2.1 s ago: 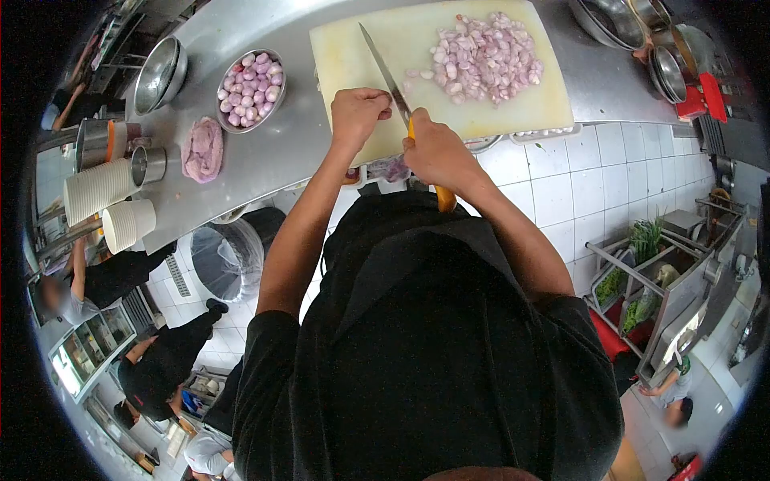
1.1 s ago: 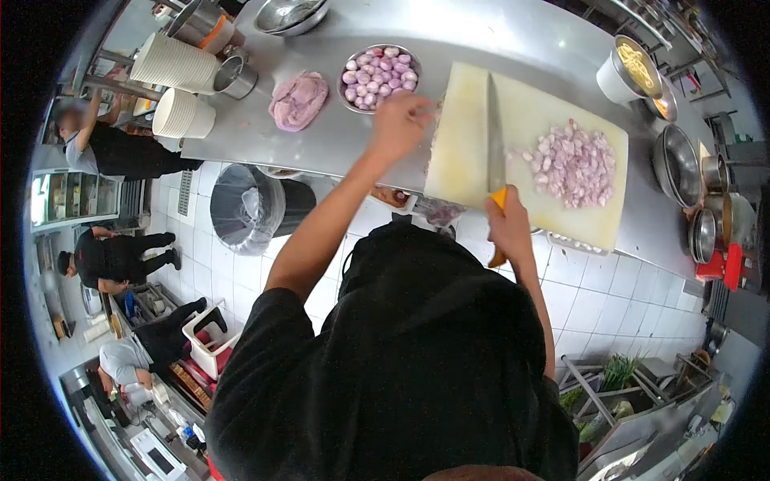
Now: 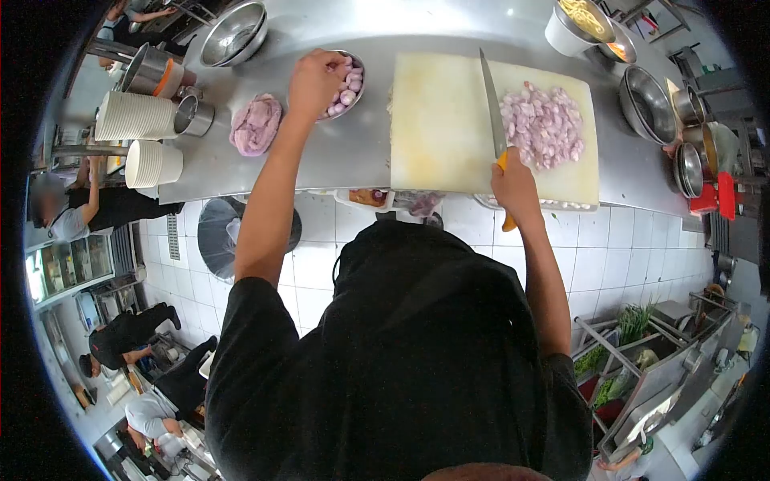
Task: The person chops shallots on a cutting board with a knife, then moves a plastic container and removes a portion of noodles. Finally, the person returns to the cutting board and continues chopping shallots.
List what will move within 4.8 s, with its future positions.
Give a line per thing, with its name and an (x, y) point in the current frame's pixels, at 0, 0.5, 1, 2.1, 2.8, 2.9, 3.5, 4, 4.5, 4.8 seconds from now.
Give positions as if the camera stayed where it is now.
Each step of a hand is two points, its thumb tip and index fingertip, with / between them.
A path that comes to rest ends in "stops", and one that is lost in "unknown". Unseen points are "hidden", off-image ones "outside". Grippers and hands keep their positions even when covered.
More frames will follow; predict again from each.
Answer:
knife with yellow handle: (500, 143) (499, 143) (497, 144) (497, 144) (498, 144) (498, 144) (481, 161) (467, 142) (471, 139) (466, 134)
peeled purple shallot: hidden hidden hidden hidden (382, 64) (431, 114) (458, 136) stops
left hand: (342, 68)/(341, 59) (349, 80)/(349, 76) (345, 88)/(343, 84) (328, 59)/(326, 49) (388, 71)/(383, 61) (435, 115)/(433, 104) (456, 140)/(456, 133) stops
right hand: (496, 166)/(507, 159) (497, 168)/(507, 160) (495, 168)/(504, 159) (496, 168)/(505, 158) (496, 167)/(506, 156) (495, 168)/(506, 158) (477, 179)/(489, 176) (463, 161)/(476, 157) (466, 158)/(477, 156) (463, 155)/(474, 150)

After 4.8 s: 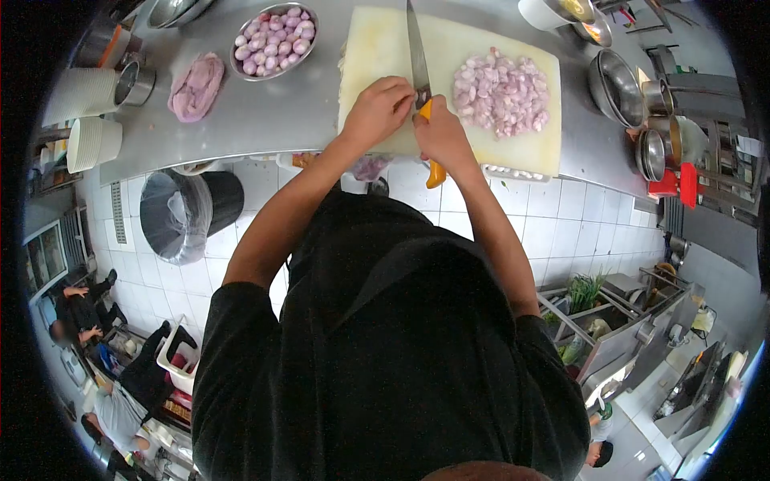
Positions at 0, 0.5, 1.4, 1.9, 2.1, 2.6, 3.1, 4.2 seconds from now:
knife with yellow handle: (423, 94) (455, 105) (441, 121) (438, 102) (436, 95) (428, 93) stops
left hand: (409, 101)/(412, 92) (430, 102)/(431, 90) (420, 101)/(421, 93) stops
right hand: (419, 116)/(431, 111) (451, 129)/(462, 123) (436, 142)/(449, 143) (431, 123)/(443, 122) (431, 120)/(442, 117) (426, 118)/(438, 113) stops

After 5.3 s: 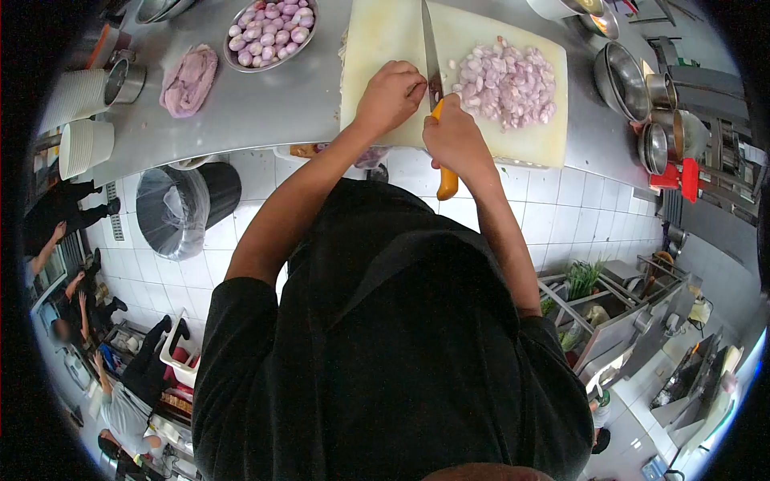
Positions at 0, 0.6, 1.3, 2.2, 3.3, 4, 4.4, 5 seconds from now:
knife with yellow handle: (437, 95) (435, 82) (444, 96) (459, 97) (429, 93) (426, 88) (451, 92) (442, 97)
peeled purple shallot: hidden hidden hidden (411, 72) (419, 93) (419, 93) (424, 94) (419, 90)
left hand: (421, 87)/(422, 86) (422, 92)/(425, 85) (302, 23)/(307, 11) (409, 77)/(409, 58) (412, 94)/(416, 86) (413, 97)/(416, 87) (425, 99)/(428, 86) (417, 91)/(416, 83)
right hand: (433, 120)/(443, 118) (433, 109)/(443, 102) (438, 120)/(450, 114) (452, 121)/(465, 116) (427, 115)/(438, 111) (421, 109)/(434, 103) (448, 113)/(459, 110) (438, 117)/(452, 110)

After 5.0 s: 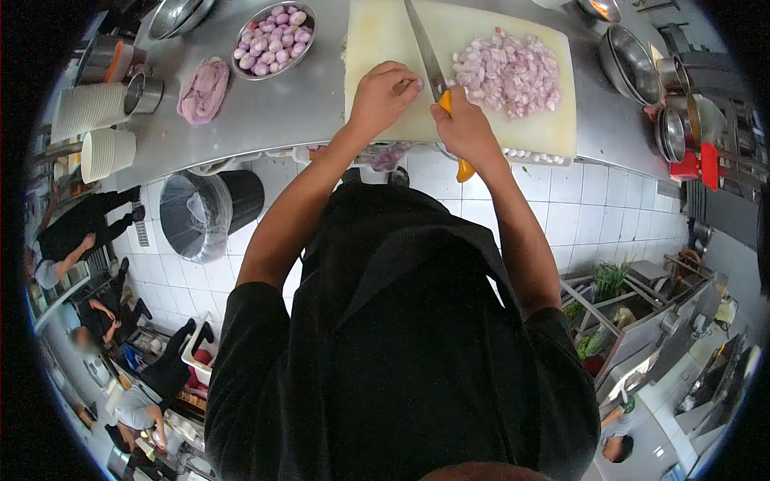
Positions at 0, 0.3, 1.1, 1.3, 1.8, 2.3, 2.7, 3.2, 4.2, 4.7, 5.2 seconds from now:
knife with yellow handle: (440, 89) (428, 82) (430, 81) (422, 77) (419, 78) (419, 77) (446, 84) (434, 93) (431, 95) (433, 92) (424, 82)
right hand: (437, 108)/(452, 101) (424, 103)/(438, 98) (422, 101)/(437, 97) (419, 101)/(432, 96) (418, 101)/(430, 96) (413, 106)/(427, 96) (444, 105)/(456, 98) (432, 119)/(445, 113) (429, 120)/(441, 115) (430, 118)/(442, 115) (421, 109)/(433, 103)

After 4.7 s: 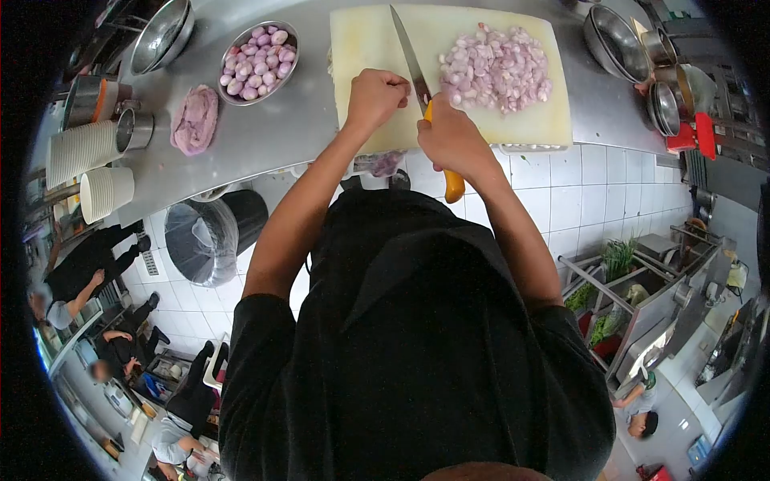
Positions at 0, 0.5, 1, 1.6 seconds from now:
knife with yellow handle: (425, 99) (414, 89) (432, 78) (453, 88)
left hand: (407, 87)/(405, 88) (406, 87)/(406, 88) (395, 91)/(395, 81) (275, 61)/(286, 44)
right hand: (425, 126)/(436, 120) (415, 116)/(426, 109) (427, 102)/(439, 99) (451, 112)/(461, 105)

